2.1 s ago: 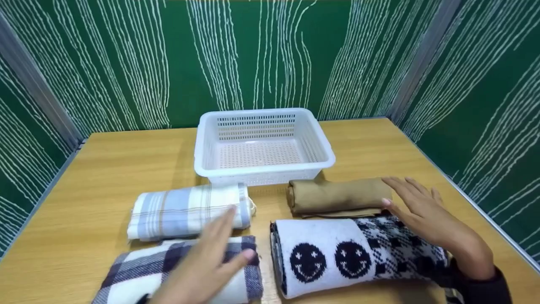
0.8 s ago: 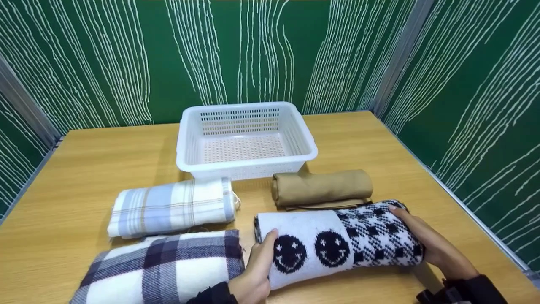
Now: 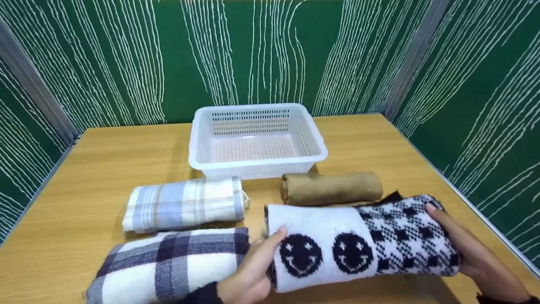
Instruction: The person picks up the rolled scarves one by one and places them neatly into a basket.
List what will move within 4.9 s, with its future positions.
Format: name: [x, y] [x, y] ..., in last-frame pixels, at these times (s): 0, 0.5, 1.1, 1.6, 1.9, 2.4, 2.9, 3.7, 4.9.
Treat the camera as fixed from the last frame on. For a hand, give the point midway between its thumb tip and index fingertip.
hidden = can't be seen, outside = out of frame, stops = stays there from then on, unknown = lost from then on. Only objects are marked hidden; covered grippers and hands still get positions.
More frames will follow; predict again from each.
black and white smiley scarf: [363, 243] [325, 198] [274, 133] [264, 105] [258, 98] [252, 110] [253, 116] [253, 125] [253, 134]
left hand: [294, 226] [255, 183] [208, 122] [206, 98] [205, 96] [207, 106] [210, 113] [213, 120] [220, 106]
right hand: [431, 209] [406, 170] [357, 100] [335, 80] [325, 79] [314, 90] [309, 103] [305, 114] [310, 118]

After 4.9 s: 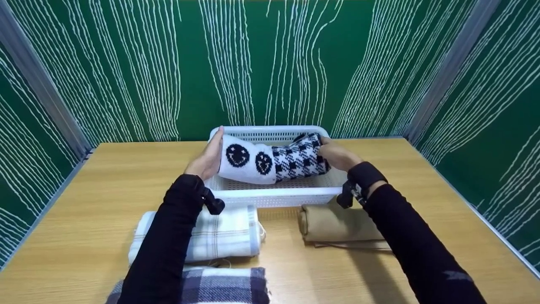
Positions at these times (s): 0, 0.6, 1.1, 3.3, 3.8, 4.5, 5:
dark purple and white plaid scarf: [197, 290] [197, 290] [197, 290] [197, 290] [189, 294] [196, 293] [209, 292]
left hand: [238, 129] [238, 131] [224, 131] [130, 293] [138, 289] [141, 287] [151, 285]
right hand: [332, 143] [337, 144] [338, 144] [284, 297] [268, 293] [260, 286] [275, 278]

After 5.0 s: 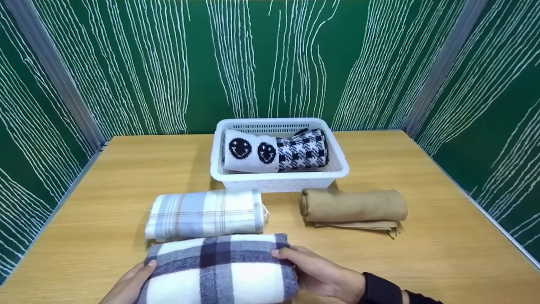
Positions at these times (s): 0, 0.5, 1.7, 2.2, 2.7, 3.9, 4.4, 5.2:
dark purple and white plaid scarf: [218, 269] [243, 261] [280, 209] [284, 182] [286, 159] [285, 144] [281, 148] [279, 154]
left hand: [167, 258] [191, 244] [227, 194] [231, 167] [233, 145] [242, 132] [241, 137] [242, 146]
right hand: [278, 250] [304, 237] [343, 191] [346, 166] [346, 141] [337, 129] [332, 137] [329, 145]

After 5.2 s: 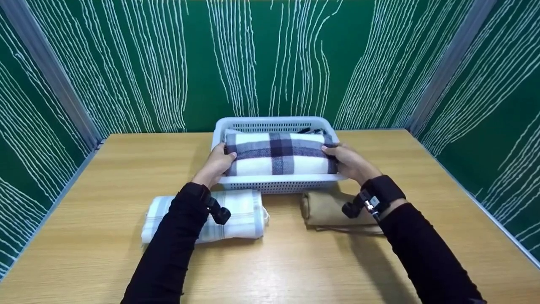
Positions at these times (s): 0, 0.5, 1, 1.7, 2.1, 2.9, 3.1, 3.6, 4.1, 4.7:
left hand: [242, 146] [241, 149] [238, 153] [243, 155] [241, 153] [174, 174] [159, 189] [160, 206] [173, 214] [179, 209]
right hand: [331, 146] [331, 152] [333, 155] [334, 157] [337, 154] [340, 161] [323, 177] [294, 199] [277, 210] [263, 209]

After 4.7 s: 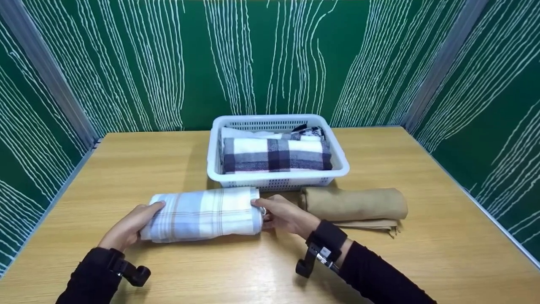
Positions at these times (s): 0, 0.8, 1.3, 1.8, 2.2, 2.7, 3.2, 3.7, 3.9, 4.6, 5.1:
light blue and white plaid scarf: [203, 215] [203, 217] [202, 217] [206, 216] [212, 215] [223, 209] [239, 192] [259, 168] [266, 159] [277, 136] [276, 119]
left hand: [177, 207] [177, 208] [176, 209] [180, 208] [183, 207] [191, 198] [200, 181] [213, 159] [219, 151] [233, 127] [232, 110]
right hand: [261, 205] [259, 204] [258, 204] [264, 201] [273, 199] [286, 188] [305, 171] [322, 150] [328, 143] [337, 122] [337, 109]

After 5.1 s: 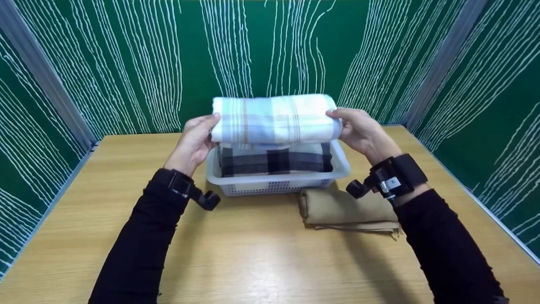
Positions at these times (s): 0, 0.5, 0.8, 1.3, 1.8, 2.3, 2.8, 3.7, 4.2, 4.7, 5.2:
light blue and white plaid scarf: [275, 121] [274, 109] [272, 108] [270, 112] [270, 118] [270, 124] stops
left hand: [230, 112] [234, 103] [234, 104] [235, 106] [236, 115] [235, 119] [236, 124] [227, 118] [216, 120] [233, 149] [278, 187]
right hand: [337, 110] [333, 99] [329, 98] [325, 103] [323, 108] [321, 117] [318, 121] [328, 116] [350, 116] [385, 135] [412, 173]

